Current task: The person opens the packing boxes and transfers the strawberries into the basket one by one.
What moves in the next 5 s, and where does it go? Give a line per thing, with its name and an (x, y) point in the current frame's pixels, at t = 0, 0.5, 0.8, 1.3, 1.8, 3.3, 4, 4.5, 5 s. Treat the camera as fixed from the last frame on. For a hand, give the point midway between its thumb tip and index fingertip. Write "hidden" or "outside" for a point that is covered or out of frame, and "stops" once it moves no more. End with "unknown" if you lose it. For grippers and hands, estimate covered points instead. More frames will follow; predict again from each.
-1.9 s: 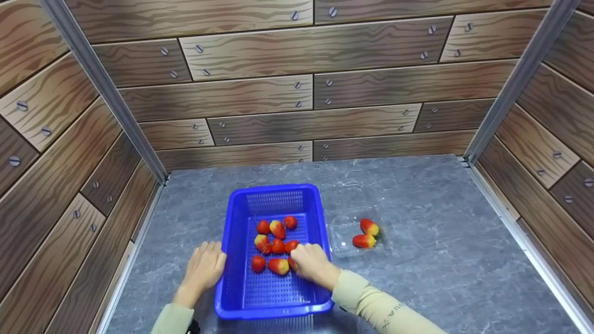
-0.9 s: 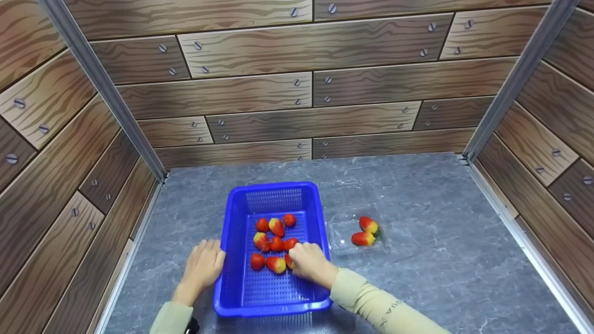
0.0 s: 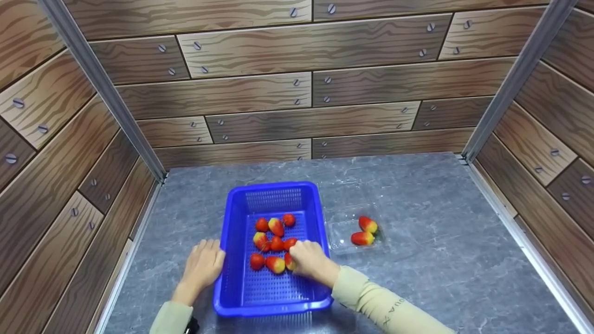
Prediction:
right hand: (306, 265) (306, 259) (306, 256) (307, 236) (332, 218) (371, 242) (375, 245) (375, 241) (374, 235)

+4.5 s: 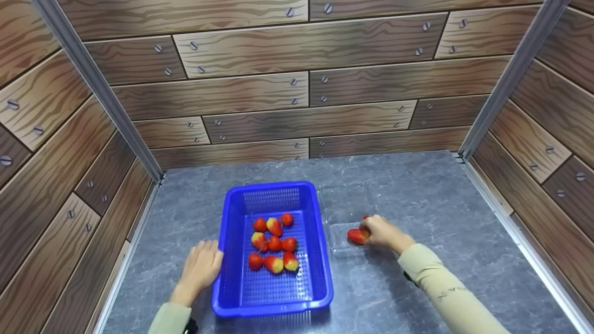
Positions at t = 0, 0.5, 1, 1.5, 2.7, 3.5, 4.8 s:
red and yellow strawberry: (358, 237) (358, 230) (357, 221) (353, 215) (322, 219) (279, 244) (256, 278)
right hand: (373, 240) (372, 234) (371, 226) (366, 221) (334, 226) (294, 249) (273, 277)

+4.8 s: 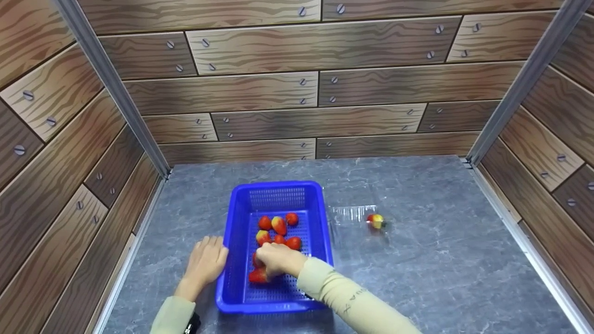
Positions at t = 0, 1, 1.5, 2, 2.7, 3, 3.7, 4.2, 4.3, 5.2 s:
red and yellow strawberry: (375, 221) (375, 221) (375, 221) (375, 221) (375, 221) (375, 221) (366, 226) (362, 230) (362, 229) (362, 202)
right hand: (276, 276) (276, 276) (281, 266) (291, 237) (351, 201) (367, 204) (377, 230) (375, 236) (374, 235) (373, 211)

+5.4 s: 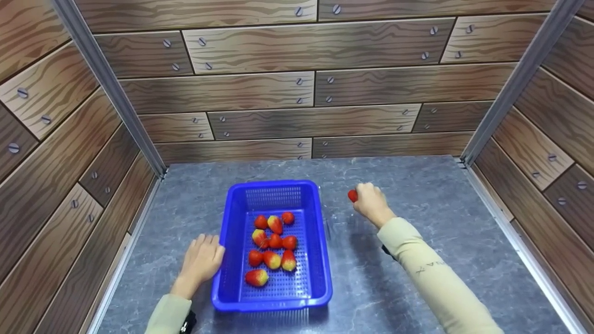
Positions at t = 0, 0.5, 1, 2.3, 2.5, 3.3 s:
red and yellow strawberry: (354, 195) (333, 191) (309, 207) (274, 280) stops
right hand: (366, 205) (347, 201) (320, 215) (288, 281) (289, 282) (289, 272)

